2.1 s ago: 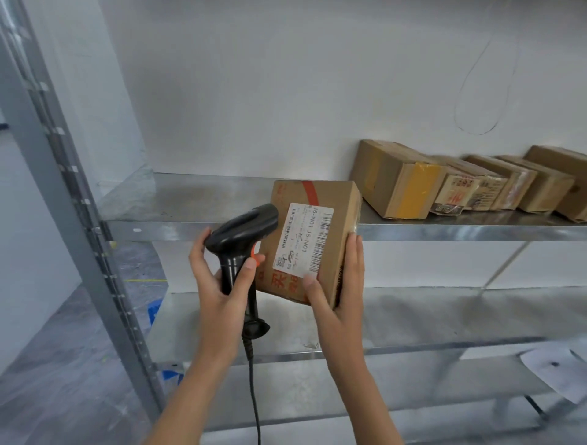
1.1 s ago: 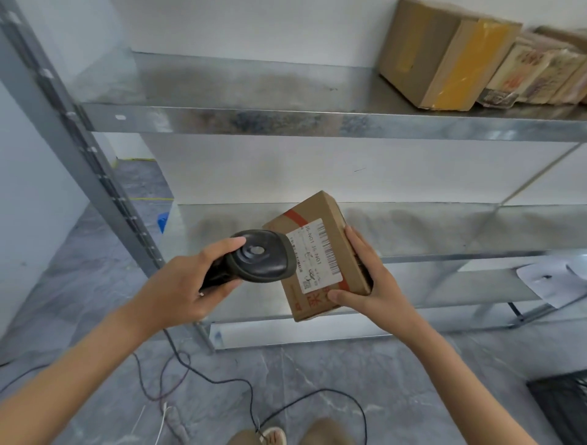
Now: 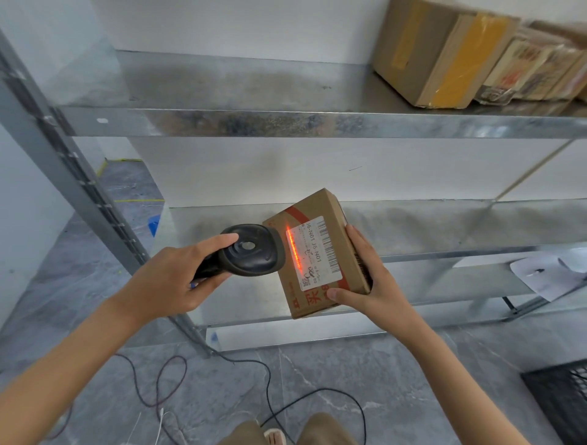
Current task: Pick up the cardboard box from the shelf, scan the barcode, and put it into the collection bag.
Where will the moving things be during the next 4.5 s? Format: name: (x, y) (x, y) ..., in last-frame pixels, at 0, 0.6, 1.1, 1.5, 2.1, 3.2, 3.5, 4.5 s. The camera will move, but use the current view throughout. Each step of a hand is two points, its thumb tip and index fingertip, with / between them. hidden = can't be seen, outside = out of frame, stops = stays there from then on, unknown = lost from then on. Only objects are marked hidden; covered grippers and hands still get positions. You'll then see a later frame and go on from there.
black corded barcode scanner: (240, 254) (239, 259) (238, 259) (243, 257) (399, 225) outside outside outside
cardboard box with red stripe and white label: (317, 254) (316, 256) (313, 257) (322, 260) (452, 295) outside outside outside
left hand: (235, 270)/(230, 231) (227, 279)/(230, 237) (224, 277)/(229, 238) (237, 279)/(234, 231) (396, 249)/(395, 205) outside outside outside
right hand: (327, 292)/(345, 226) (325, 296)/(344, 230) (322, 297)/(341, 232) (329, 297)/(350, 236) (451, 323)/(502, 292) outside outside outside

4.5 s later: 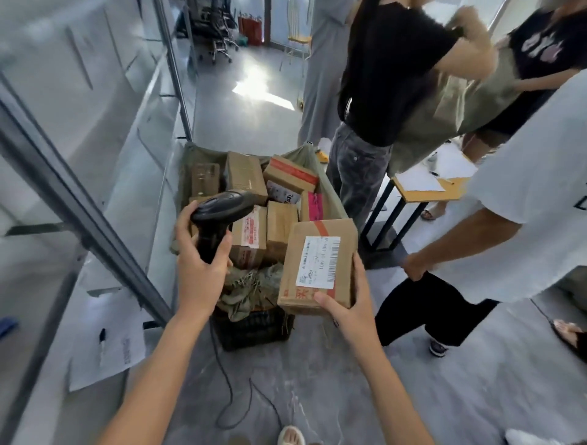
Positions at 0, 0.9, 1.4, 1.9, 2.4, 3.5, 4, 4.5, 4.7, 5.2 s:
black corded barcode scanner: (216, 219) (218, 153) (228, 151) (215, 224) outside hidden hidden hidden hidden hidden
cardboard box with red stripe and white label: (318, 266) (300, 187) (308, 199) stops
left hand: (228, 235)/(198, 203) (222, 166)/(205, 141) (235, 164)/(218, 139) (227, 232)/(205, 213) outside unknown
right hand: (312, 292)/(351, 252) (294, 195)/(321, 175) (305, 198)/(321, 182) (265, 216)/(259, 191) (219, 361)/(186, 326) unknown

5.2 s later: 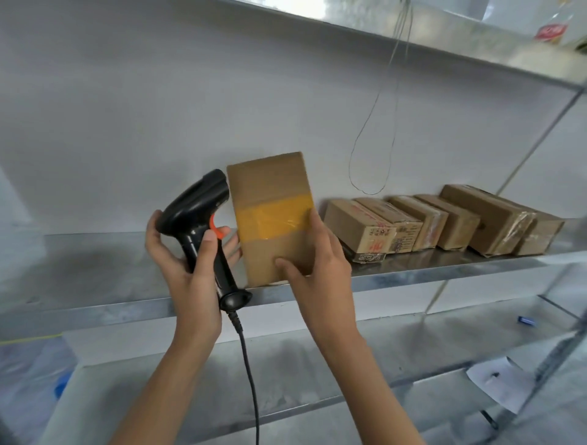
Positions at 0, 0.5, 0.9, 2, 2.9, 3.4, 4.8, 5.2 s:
black corded barcode scanner: (195, 220) (205, 227) (229, 228) (307, 330) (320, 384) (337, 380) outside outside
cardboard box with yellow tape: (272, 218) (292, 227) (302, 226) (373, 343) (381, 387) (398, 415) outside outside
left hand: (215, 232)/(168, 212) (221, 236)/(179, 214) (247, 239)/(201, 208) (322, 355)/(290, 310) (328, 411)/(314, 366) (348, 408)/(330, 363) outside outside
right hand: (274, 257)/(306, 205) (261, 278)/(321, 218) (276, 263)/(342, 209) (381, 374)/(413, 336) (386, 412)/(415, 380) (396, 437)/(432, 405) outside outside

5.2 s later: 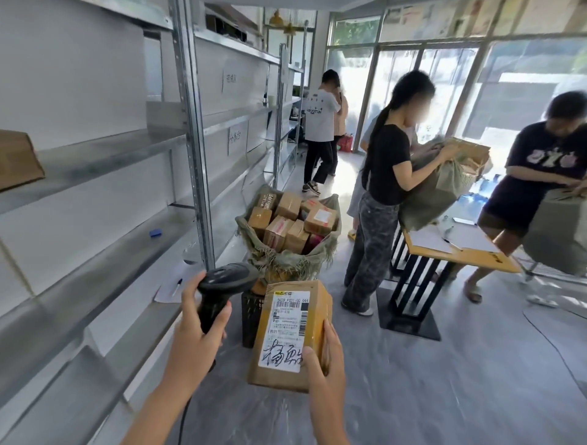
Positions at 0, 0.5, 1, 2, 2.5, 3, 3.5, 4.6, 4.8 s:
black corded barcode scanner: (220, 291) (250, 224) (270, 195) (269, 176) (273, 171) (268, 156) (220, 168) outside hidden
cardboard box with yellow tape: (291, 335) (294, 264) (297, 227) (300, 194) (298, 193) (303, 172) (305, 179) hidden hidden
left hand: (227, 307)/(211, 274) (255, 239)/(245, 213) (273, 205)/(266, 186) (272, 183)/(266, 169) (275, 177)/(269, 165) (270, 164)/(265, 149) (225, 176)/(214, 160) unknown
right hand: (302, 349)/(322, 322) (301, 275)/(315, 261) (302, 237)/(314, 227) (306, 195)/(314, 193) (303, 189)/(314, 184) (285, 174)/(289, 166) (231, 181)/(227, 170) outside outside

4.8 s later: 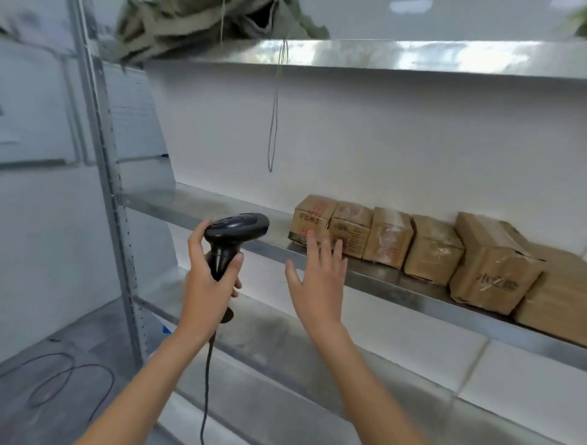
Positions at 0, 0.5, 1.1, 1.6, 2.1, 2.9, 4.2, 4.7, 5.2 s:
black corded barcode scanner: (229, 239) (253, 193) (240, 202) (223, 209) (224, 218) (202, 255) (210, 298) (327, 373) outside
small cardboard box with red-printed tape: (312, 219) (312, 219) (283, 212) (259, 223) (255, 232) (231, 279) (256, 339) outside hidden
left hand: (239, 253)/(214, 220) (260, 203)/(241, 175) (244, 211)/(234, 190) (225, 214)/(220, 200) (226, 224)/(223, 208) (202, 269)/(200, 241) (207, 316)/(210, 283) (320, 399)/(328, 351) outside
right hand: (291, 257)/(313, 228) (287, 214)/(317, 194) (271, 217)/(292, 205) (231, 236)/(277, 225) (245, 238)/(284, 234) (207, 292)/(264, 283) (242, 350)/(284, 347) outside unknown

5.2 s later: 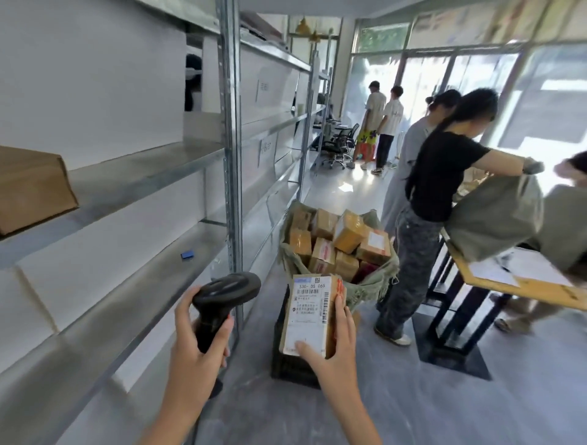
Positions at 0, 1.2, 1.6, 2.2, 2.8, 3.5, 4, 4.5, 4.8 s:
black corded barcode scanner: (219, 303) (286, 213) (305, 199) (311, 193) (306, 193) (264, 190) (200, 217) outside hidden
small cardboard box with red-printed tape: (312, 316) (312, 253) (331, 217) (336, 209) (339, 202) (335, 211) (335, 211) hidden hidden
left hand: (231, 323)/(211, 292) (288, 222)/(282, 203) (308, 206)/(300, 192) (314, 199)/(307, 185) (308, 201)/(303, 185) (268, 201)/(261, 180) (209, 231)/(194, 206) outside unknown
right hand: (297, 340)/(340, 295) (297, 251)/(326, 237) (321, 218)/(342, 203) (331, 206)/(341, 202) (326, 201)/(336, 193) (287, 209)/(294, 196) (232, 228)/(233, 209) (94, 301)/(84, 255) outside

